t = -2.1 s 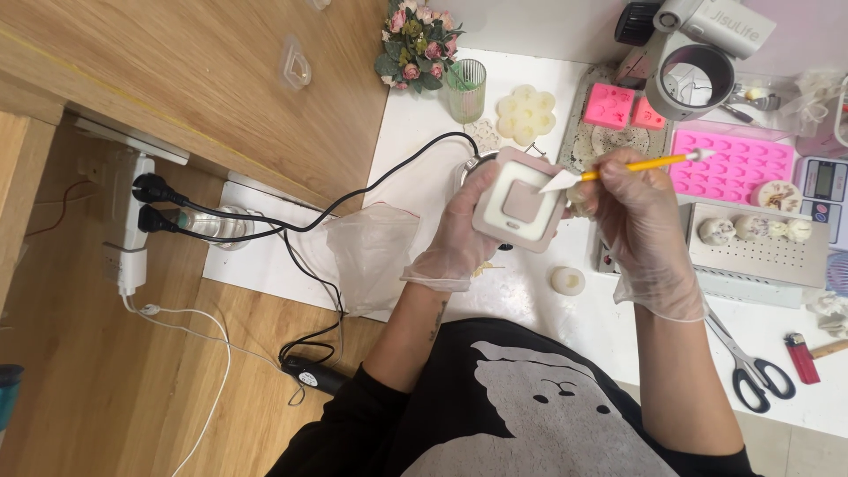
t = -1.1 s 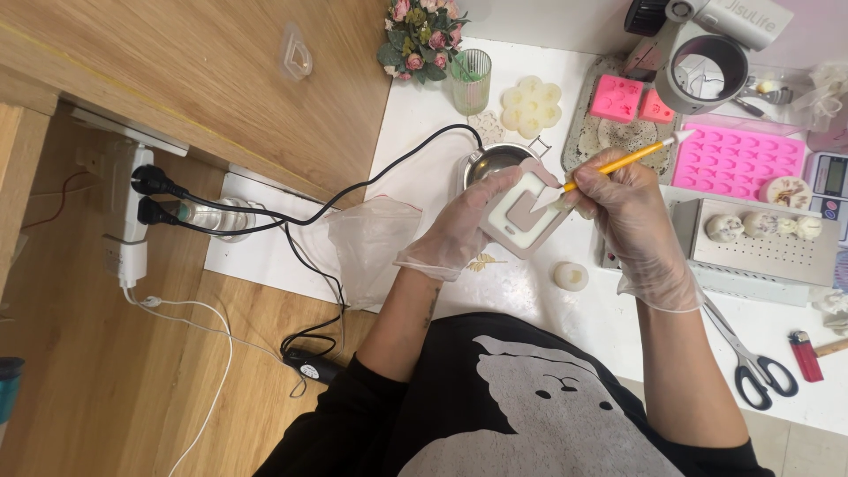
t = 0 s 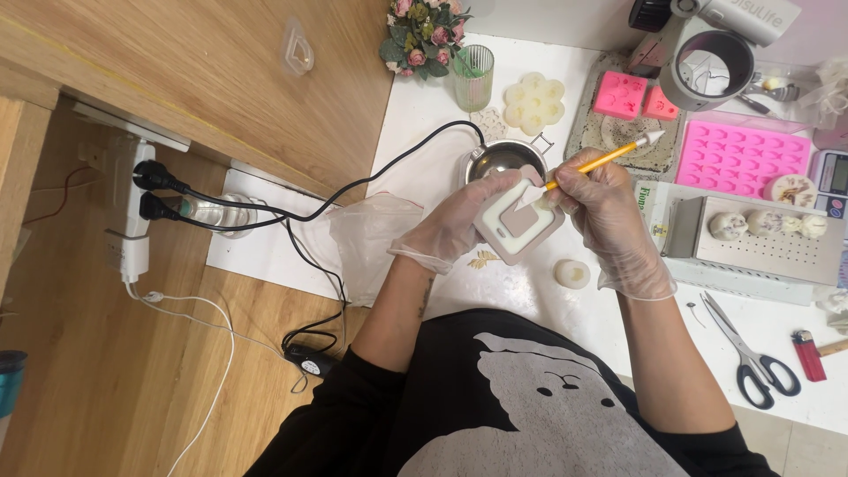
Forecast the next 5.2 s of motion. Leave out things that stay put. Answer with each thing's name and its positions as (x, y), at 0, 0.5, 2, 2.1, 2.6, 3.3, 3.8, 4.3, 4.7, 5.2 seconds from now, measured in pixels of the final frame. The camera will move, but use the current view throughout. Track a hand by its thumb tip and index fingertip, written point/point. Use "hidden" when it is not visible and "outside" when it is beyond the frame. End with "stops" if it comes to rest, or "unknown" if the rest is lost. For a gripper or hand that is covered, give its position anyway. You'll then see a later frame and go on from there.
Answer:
square mauve silicone mold with white wax: (518, 217) (499, 211) (474, 195) (489, 192) (600, 182) outside outside outside outside outside
yellow sculpting tool with white tips: (592, 166) (628, 149) (644, 149) (664, 157) (784, 239) outside outside outside outside outside
left hand: (514, 174)/(528, 185) (484, 166)/(504, 174) (452, 158)/(470, 158) (462, 156)/(479, 154) (564, 149)/(594, 139) outside outside outside outside outside
right hand: (560, 171)/(565, 173) (607, 141)/(603, 149) (623, 141)/(612, 156) (639, 149)/(619, 167) (831, 218)/(731, 204) outside outside outside outside outside

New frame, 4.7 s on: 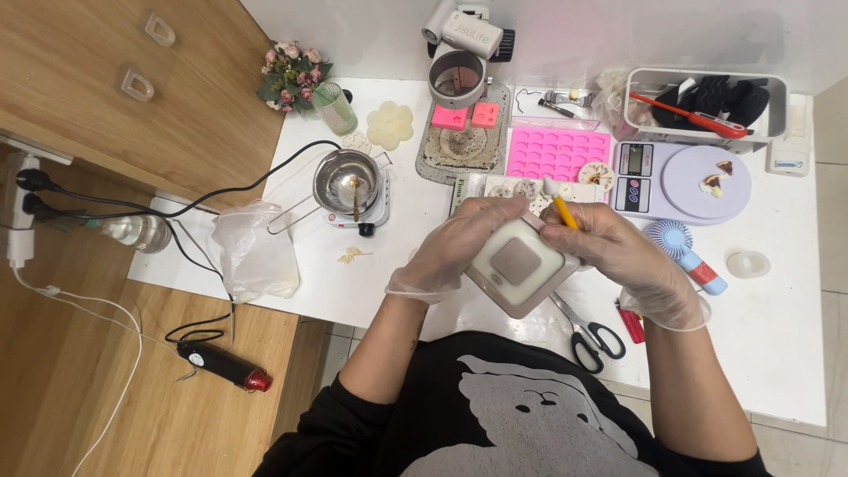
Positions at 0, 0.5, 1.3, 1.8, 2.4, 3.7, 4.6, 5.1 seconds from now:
square mauve silicone mold with white wax: (517, 262) (520, 271) (509, 256) (522, 239) (521, 208) (524, 203) (507, 203) (510, 208)
yellow sculpting tool with white tips: (567, 216) (567, 215) (581, 222) (590, 196) (671, 219) (644, 208) (653, 242) (619, 244)
left hand: (517, 196)/(528, 233) (515, 212)/(523, 240) (500, 204)/(512, 209) (520, 244)/(521, 191) (528, 216)/(520, 182) (531, 215)/(523, 183) (493, 202)/(495, 174) (503, 201)/(499, 175)
right hand: (542, 232)/(563, 254) (548, 230)/(555, 255) (554, 245)/(552, 254) (556, 211)/(559, 220) (648, 198)/(604, 208) (570, 186)/(576, 198) (593, 213)/(590, 199) (547, 215)/(557, 213)

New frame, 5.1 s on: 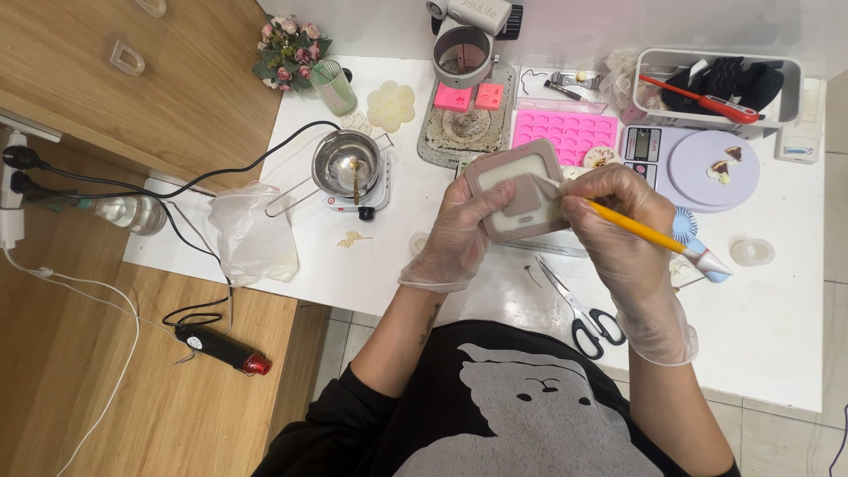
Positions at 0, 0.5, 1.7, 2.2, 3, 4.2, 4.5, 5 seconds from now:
square mauve silicone mold with white wax: (518, 192) (513, 188) (508, 185) (507, 184) (504, 183) (510, 177) (505, 183) (505, 181)
yellow sculpting tool with white tips: (631, 225) (632, 227) (624, 231) (620, 229) (620, 229) (644, 195) (616, 212) (607, 218)
left hand: (512, 184)/(507, 158) (505, 180)/(503, 156) (503, 174)/(500, 152) (500, 176)/(497, 154) (498, 173)/(496, 152) (499, 186)/(493, 161) (500, 184)/(494, 165) (502, 179)/(497, 162)
right hand: (558, 198)/(567, 195) (561, 211)/(566, 216) (556, 213)/(560, 217) (555, 210)/(559, 213) (553, 211)/(557, 216) (570, 168)/(583, 167) (550, 185)/(558, 185) (547, 191)/(547, 193)

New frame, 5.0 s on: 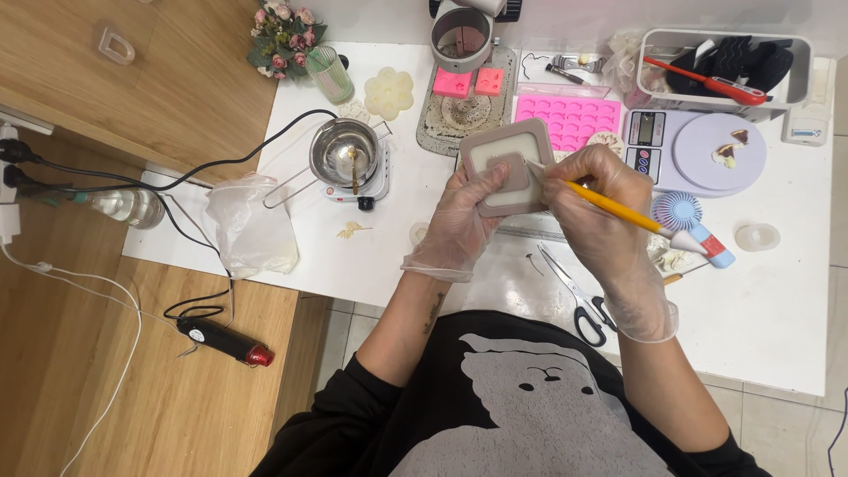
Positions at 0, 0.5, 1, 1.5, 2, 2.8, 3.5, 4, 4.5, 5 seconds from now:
square mauve silicone mold with white wax: (507, 170) (503, 160) (502, 159) (506, 164) (506, 161) (498, 155) (495, 147) (489, 163) (366, 266) (272, 243)
yellow sculpting tool with white tips: (612, 207) (630, 209) (625, 199) (612, 198) (624, 192) (620, 203) (580, 211) (618, 194) (448, 168) (392, 176)
left hand: (505, 167)/(499, 150) (498, 159)/(492, 145) (497, 153)/(495, 141) (509, 158)/(501, 143) (507, 155)/(500, 142) (489, 152)/(487, 146) (486, 147)/(484, 138) (481, 156)/(480, 143) (333, 239)/(347, 233) (236, 216)/(246, 214)
right hand: (551, 179)/(551, 181) (556, 186)/(559, 192) (558, 178)/(561, 176) (552, 182)/(548, 178) (556, 181)/(552, 179) (552, 179)/(556, 174) (533, 185)/(529, 182) (554, 173)/(564, 165) (423, 164)/(424, 152) (376, 182)/(378, 176)

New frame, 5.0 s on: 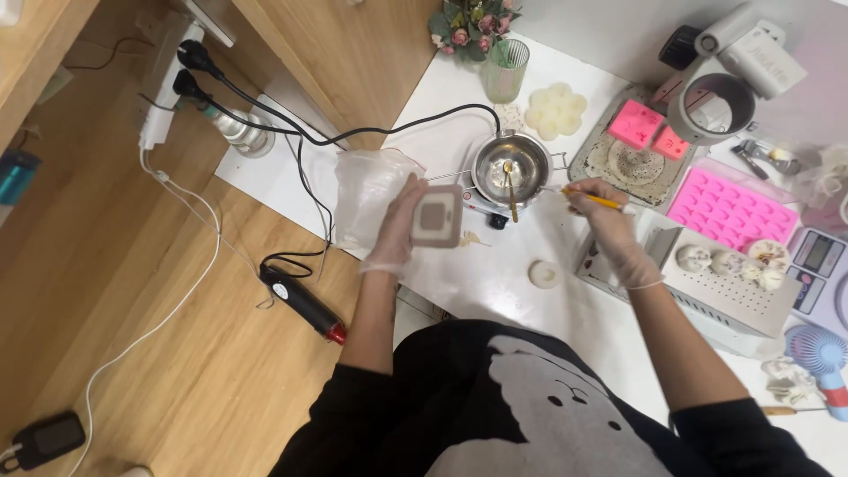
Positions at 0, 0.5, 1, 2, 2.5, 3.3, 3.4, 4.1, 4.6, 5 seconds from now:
square mauve silicone mold with white wax: (435, 216) (406, 215) (380, 216) (414, 245) (559, 264) (652, 285) (670, 291) (687, 298) (684, 302) (687, 306)
yellow sculpting tool with white tips: (592, 199) (573, 187) (522, 227) (525, 247) (811, 371) (788, 415) outside stops
left hand: (420, 180)/(415, 175) (400, 179)/(402, 175) (370, 182)/(384, 184) (406, 209)/(415, 212) (551, 229)/(566, 238) (636, 248)/(641, 247) (667, 253)/(663, 248) (709, 300)/(690, 262) (708, 309)/(697, 268) (710, 317)/(703, 272)
right hand: (563, 195)/(565, 188) (565, 181)/(565, 184) (513, 220)/(513, 225) (519, 236)/(520, 240) (780, 384)/(806, 372) (766, 348)/(737, 343) (779, 330)/(728, 314) (734, 322)/(732, 324) (727, 330)/(750, 307) (737, 333)/(743, 309)

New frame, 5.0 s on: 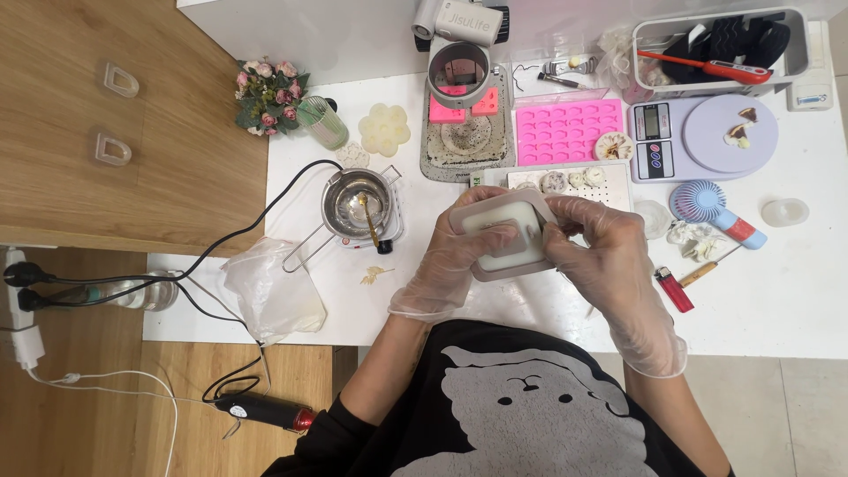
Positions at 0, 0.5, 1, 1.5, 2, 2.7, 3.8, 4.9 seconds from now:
square mauve silicone mold with white wax: (504, 235) (503, 242) (516, 255) (511, 261) (523, 244) (528, 276) (518, 300) (525, 309)
left hand: (518, 234)/(505, 200) (519, 241)/(511, 200) (505, 218)/(514, 222) (497, 216)/(508, 232) (496, 208)/(506, 223) (496, 246)/(510, 253) (493, 276)/(483, 285) (495, 305)/(498, 292)
right hand: (547, 234)/(539, 213) (545, 235)/(531, 208) (544, 236)/(537, 241) (539, 240)/(533, 244) (549, 212)/(536, 210) (542, 222)/(541, 252) (531, 247)/(533, 278) (522, 250)/(530, 286)

